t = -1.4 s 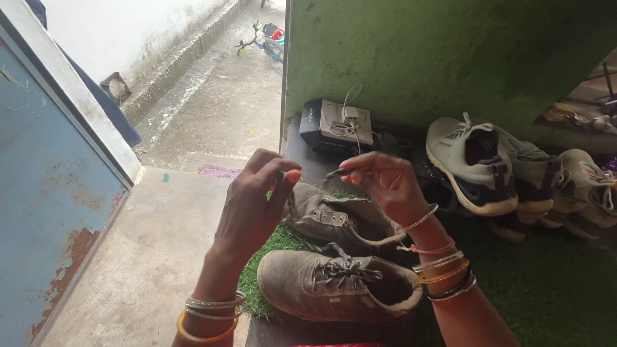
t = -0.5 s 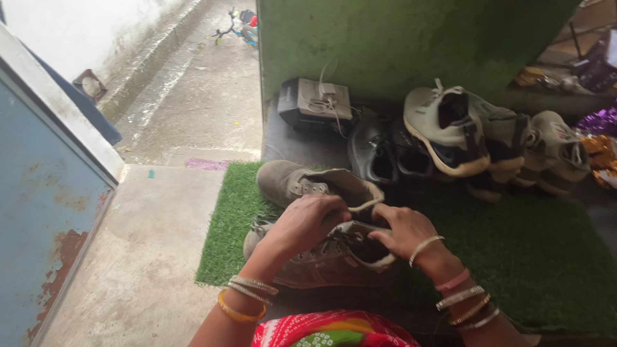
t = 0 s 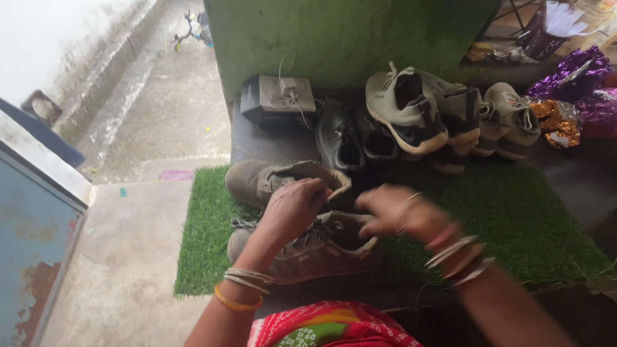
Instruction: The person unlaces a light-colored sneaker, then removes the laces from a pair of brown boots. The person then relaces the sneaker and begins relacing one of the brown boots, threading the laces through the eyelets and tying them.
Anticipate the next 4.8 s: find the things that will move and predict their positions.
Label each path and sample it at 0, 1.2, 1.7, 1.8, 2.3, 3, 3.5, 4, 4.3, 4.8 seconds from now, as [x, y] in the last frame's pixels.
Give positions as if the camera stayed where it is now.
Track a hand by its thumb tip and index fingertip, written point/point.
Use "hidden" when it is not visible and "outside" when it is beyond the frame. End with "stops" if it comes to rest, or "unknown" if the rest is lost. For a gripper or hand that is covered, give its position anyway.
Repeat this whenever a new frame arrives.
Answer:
brown boot with empty eyelets: [281, 181] [284, 186] [277, 136] [277, 147] [282, 198] stops
dark striped shoelace: [241, 225] [247, 245] [264, 219] [215, 228] [89, 222] [264, 169] [212, 206] [253, 170] [250, 182] [242, 169]
left hand: [324, 194]/[325, 193] [263, 219]/[247, 211] [227, 222]/[230, 216] [164, 193]/[162, 195] outside [269, 165]/[265, 162] [273, 152]/[277, 157] [78, 132]/[101, 129] [152, 131]/[170, 121] [143, 164]/[152, 162]
right hand: [363, 230]/[363, 212] [306, 192]/[304, 181] [312, 123]/[302, 122] [316, 130]/[302, 134] [316, 177]/[306, 176] [293, 136]/[277, 144] [277, 161]/[267, 172] [310, 166]/[312, 175] [285, 171]/[287, 175] [336, 165]/[325, 170]

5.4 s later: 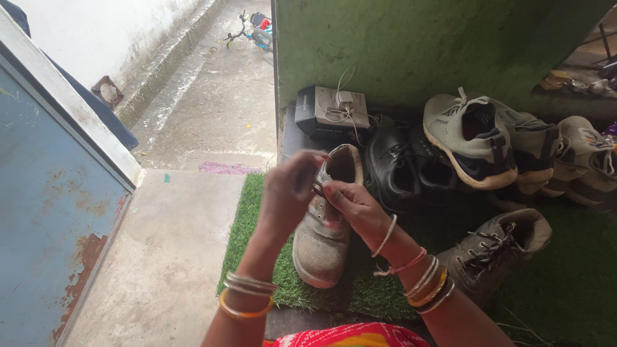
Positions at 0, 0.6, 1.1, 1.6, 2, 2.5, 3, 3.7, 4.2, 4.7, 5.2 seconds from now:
brown boot with empty eyelets: [325, 224] [325, 224] [325, 224] [325, 224] [325, 224] [325, 224] [325, 224] [325, 224] [325, 224] [331, 212] [331, 214]
dark striped shoelace: [318, 190] [315, 191] [300, 203] [276, 223] [280, 221] [278, 222] [326, 215] [438, 235] [342, 234] [335, 234] [332, 235]
left hand: [317, 166]/[325, 159] [260, 159]/[272, 150] [153, 189]/[159, 189] [344, 196]/[354, 203] [355, 203]/[352, 213] [335, 190]/[334, 201] [399, 234]/[392, 244] [392, 216]/[396, 217] [321, 192]/[333, 185] [318, 224]/[316, 217] [323, 231]/[326, 220]
right hand: [325, 189]/[311, 195] [366, 218]/[351, 213] [442, 197]/[442, 204] [370, 200]/[364, 203] [363, 214]/[354, 214] [396, 203]/[381, 211] [384, 215]/[374, 219] [494, 180]/[481, 169] [396, 207]/[386, 218] [352, 235]/[349, 239] [348, 233]/[349, 237]

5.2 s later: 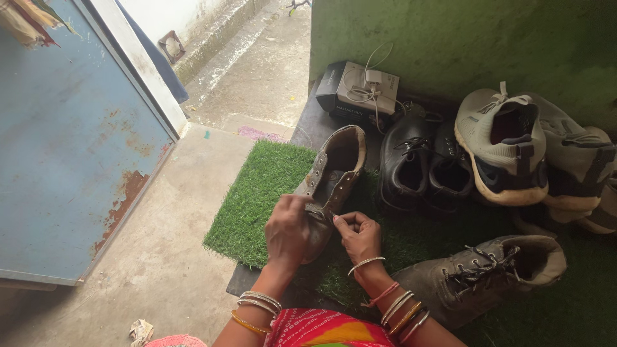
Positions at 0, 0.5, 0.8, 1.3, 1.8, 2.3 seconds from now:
dark striped shoelace: [319, 216] [326, 217] [328, 215] [325, 214] [309, 206] [315, 212]
left hand: [304, 208]/[310, 199] [317, 212]/[325, 204] [321, 207]/[327, 203] [317, 204]/[320, 206] [314, 186]/[312, 186] [316, 200]/[319, 200]
right hand: [336, 217]/[336, 221] [333, 213]/[336, 218] [332, 213]/[336, 217] [332, 212]/[335, 218] [324, 217]/[338, 205] [327, 218]/[329, 172]

